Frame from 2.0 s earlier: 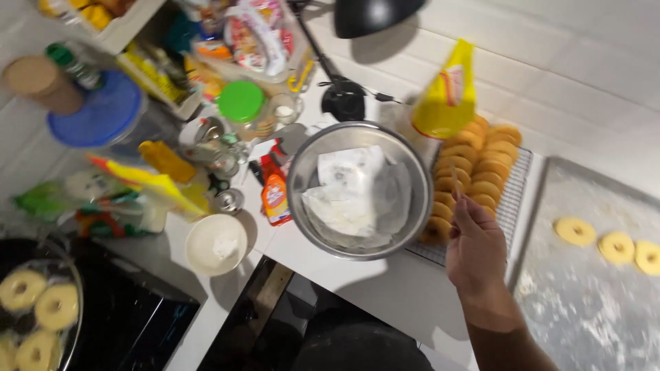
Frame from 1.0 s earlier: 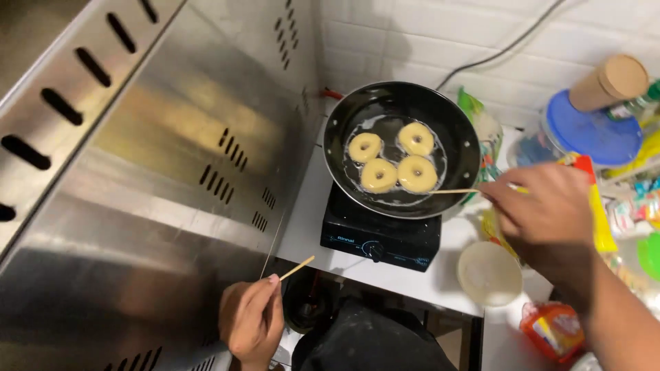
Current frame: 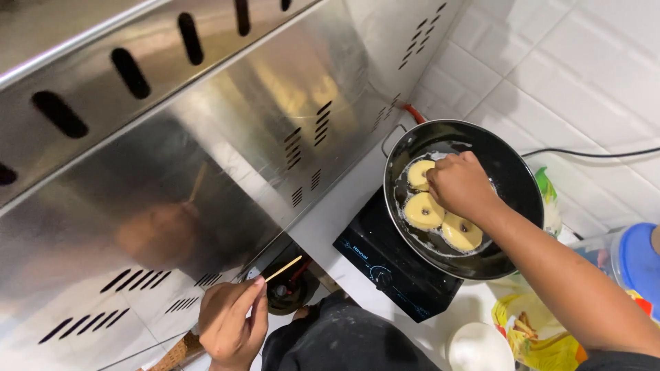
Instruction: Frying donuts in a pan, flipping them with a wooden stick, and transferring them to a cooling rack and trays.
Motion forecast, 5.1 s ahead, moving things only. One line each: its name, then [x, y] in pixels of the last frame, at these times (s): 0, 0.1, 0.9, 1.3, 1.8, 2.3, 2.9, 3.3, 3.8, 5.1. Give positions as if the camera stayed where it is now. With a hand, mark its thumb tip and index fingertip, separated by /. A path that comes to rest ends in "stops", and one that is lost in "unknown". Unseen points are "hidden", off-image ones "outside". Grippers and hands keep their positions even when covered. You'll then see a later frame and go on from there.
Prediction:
wooden stick: hidden hidden [451, 169] [427, 178] [432, 170] [455, 163] [468, 161] [508, 170] [467, 221] hidden
wooden stick: [283, 269] [281, 268] [286, 271] [284, 272] [288, 271] [294, 268] [308, 263] [339, 255] [360, 248] [316, 247]
frying donut: [421, 174] [426, 170] [439, 173] [412, 177] [412, 176] [435, 170] [449, 170] [452, 178] stops
frying donut: [480, 197] [480, 197] [480, 197] [480, 197] [480, 197] [480, 197] [480, 197] [480, 197] [480, 197] [490, 225]
left hand: [263, 286]/[260, 282] [263, 286]/[260, 282] [267, 290]/[265, 286] [265, 291]/[263, 287] [268, 289]/[267, 285] [274, 286]/[274, 282] [289, 281]/[287, 276] [317, 271]/[317, 265] [334, 254]/[336, 250] [293, 256]/[296, 252]
right hand: [437, 178]/[447, 193] [441, 175]/[447, 186] [478, 165]/[463, 177] [441, 175]/[437, 179] [442, 170]/[438, 171] [465, 159]/[462, 164] [495, 159]/[485, 164] [539, 183]/[533, 177] [483, 231]/[485, 225] [491, 201]/[502, 211]

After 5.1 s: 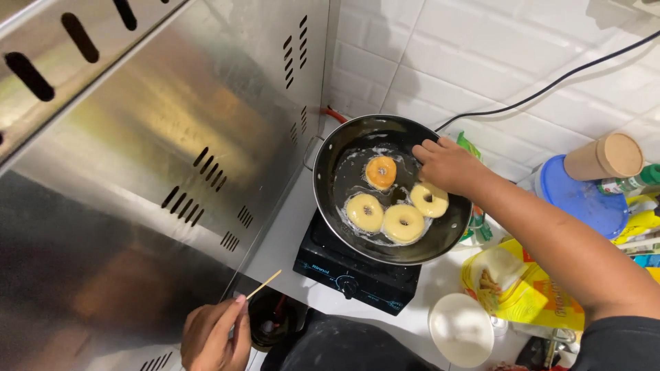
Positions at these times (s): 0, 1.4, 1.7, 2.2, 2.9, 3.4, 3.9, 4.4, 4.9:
wooden stick: hidden [429, 170] [411, 157] hidden hidden [406, 180] [393, 221] [389, 222] [385, 223]
wooden stick: [263, 284] [274, 286] [271, 286] [275, 283] [274, 282] [271, 284] [331, 237] [341, 236] [350, 235]
frying donut: [429, 199] [443, 183] [422, 166] [414, 168] [405, 190] stops
frying donut: [403, 223] [403, 223] [403, 223] [403, 223] [403, 223] [403, 223] [403, 223] [378, 220] [376, 229]
left hand: [241, 303]/[242, 299] [262, 309]/[257, 302] [259, 309]/[253, 303] [260, 300]/[257, 299] [256, 302]/[255, 299] [255, 302]/[252, 301] [302, 248]/[311, 244] [335, 216]/[334, 226] [336, 217]/[334, 233]
right hand: [424, 177]/[436, 182] [434, 156]/[432, 169] [409, 145]/[414, 149] [401, 137]/[403, 144] [410, 156]/[411, 163] [434, 170]/[429, 175] [410, 213]/[413, 219] [399, 207]/[404, 213] [397, 216]/[401, 218]

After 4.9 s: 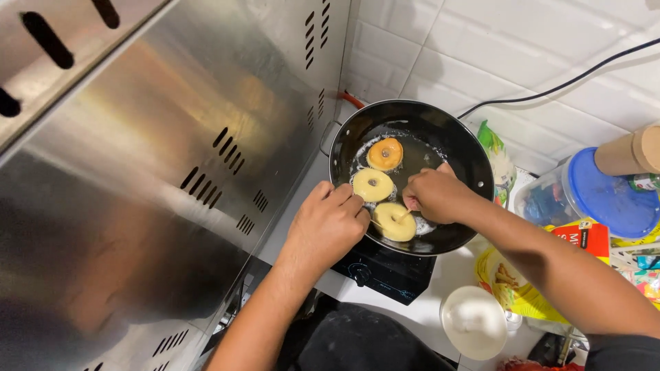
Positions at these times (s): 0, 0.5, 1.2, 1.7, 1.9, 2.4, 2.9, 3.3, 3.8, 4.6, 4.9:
wooden stick: [403, 214] [415, 203] [402, 193] [391, 185] [387, 182] [381, 189] [376, 195] [387, 183] [403, 178] [476, 196] [463, 233]
wooden stick: [370, 225] [379, 225] [397, 191] [368, 179] [354, 183] [349, 185] [345, 187] [354, 189] [385, 183] [362, 180] [362, 203]
frying donut: [394, 221] [398, 220] [415, 205] [420, 208] stops
frying donut: [371, 184] [371, 184] [371, 184] [378, 184] [377, 186] [375, 189] [361, 201] [370, 197] [385, 188] [375, 187] [375, 187]
left hand: [355, 207]/[353, 223] [359, 201]/[357, 216] [375, 170]/[375, 179] [347, 172]/[344, 182] [334, 181]/[332, 191] [335, 183]/[335, 196] [330, 180]/[326, 197] [339, 180]/[337, 190] [372, 167]/[372, 173] [317, 190]/[339, 192] [340, 207]/[351, 206]
right hand: [415, 207]/[420, 210] [422, 200]/[421, 202] [460, 196]/[461, 202] [453, 176]/[450, 173] [408, 176]/[405, 172] [391, 177]/[390, 175] [391, 191]/[388, 194] [397, 178]/[395, 180] [414, 176]/[411, 181] [503, 212]/[500, 210] [481, 244]/[478, 248]

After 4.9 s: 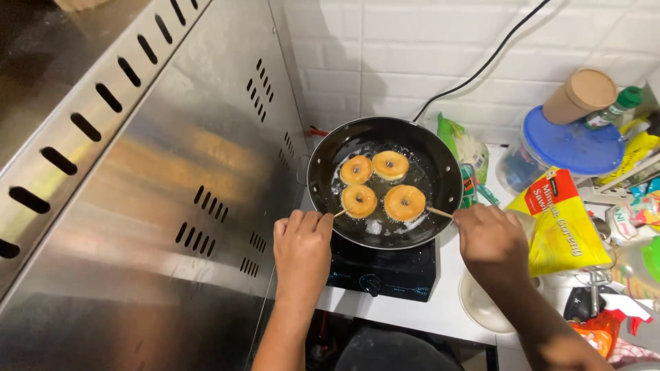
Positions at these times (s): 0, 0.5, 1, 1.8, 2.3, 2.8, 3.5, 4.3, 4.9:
wooden stick: [439, 212] [439, 212] [442, 188] [457, 212] [530, 368] outside outside outside outside
wooden stick: [339, 213] [336, 216] [350, 197] [348, 214] [384, 226] outside outside outside outside
left hand: [322, 223]/[330, 219] [318, 220]/[329, 217] [327, 193]/[334, 198] [336, 224]/[345, 222] [370, 244]/[364, 227] outside outside outside outside
right hand: [457, 217]/[457, 221] [465, 224]/[461, 226] [456, 183]/[456, 199] [472, 221]/[468, 220] [495, 315]/[493, 303] outside outside outside outside

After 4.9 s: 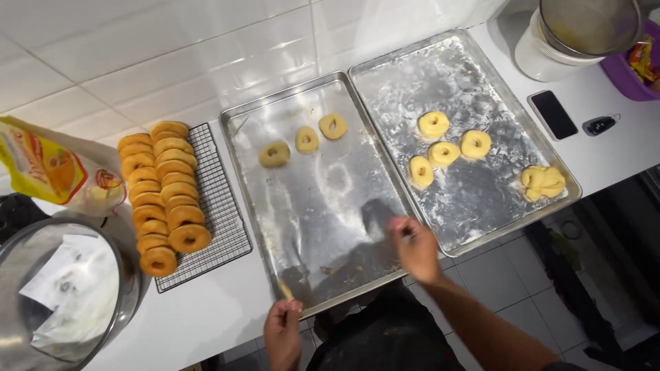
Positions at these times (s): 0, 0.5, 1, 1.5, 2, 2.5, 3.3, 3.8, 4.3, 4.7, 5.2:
wooden stick: [287, 292] [272, 308] [257, 325] [275, 325] [255, 340] outside [238, 356] [253, 363] outside outside outside
wooden stick: [284, 292] [269, 309] [255, 327] [273, 327] [253, 342] outside [236, 358] [252, 366] outside outside outside
raw dough ring: [475, 144] [472, 146] [472, 147] [476, 156] [460, 140] [343, 158] stops
raw dough ring: [433, 125] [433, 125] [433, 125] [433, 125] [433, 125] [433, 125] [425, 132] [432, 135] [408, 120] [314, 179] [314, 170]
right hand: [393, 230]/[389, 228] [478, 137]/[471, 129] [483, 143]/[480, 138] [477, 159]/[481, 150] [467, 138]/[456, 132] [340, 155]/[336, 153] [427, 125]/[424, 125] [441, 135]/[434, 136] [411, 120]/[394, 111] [305, 178]/[307, 178] [352, 135]/[348, 121]

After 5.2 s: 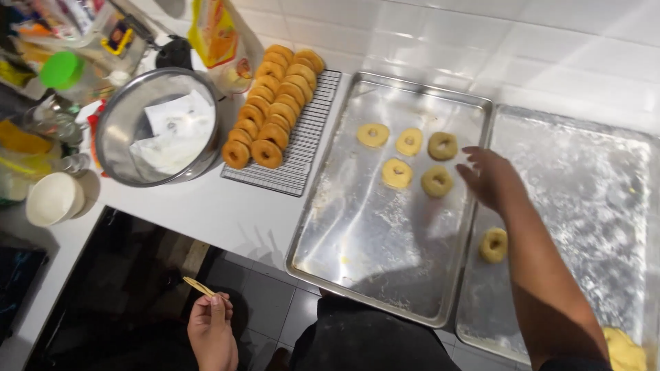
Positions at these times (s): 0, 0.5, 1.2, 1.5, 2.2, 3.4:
wooden stick: [200, 285] [279, 248] [275, 270] [268, 269] [180, 308] [269, 245]
wooden stick: [198, 288] [277, 249] [272, 271] [265, 270] [177, 309] [267, 245]
raw dough ring: [528, 245] [525, 244] [525, 256] [544, 260] [358, 169] [357, 161]
left hand: [215, 296]/[220, 299] [290, 262]/[289, 269] [286, 283]/[286, 288] [279, 283]/[280, 287] [196, 315]/[198, 318] [280, 260]/[279, 264]
right hand: [459, 167]/[465, 152] [531, 240]/[527, 220] [532, 265]/[522, 254] [550, 262]/[544, 241] [355, 167]/[353, 158] [495, 247]/[491, 240]

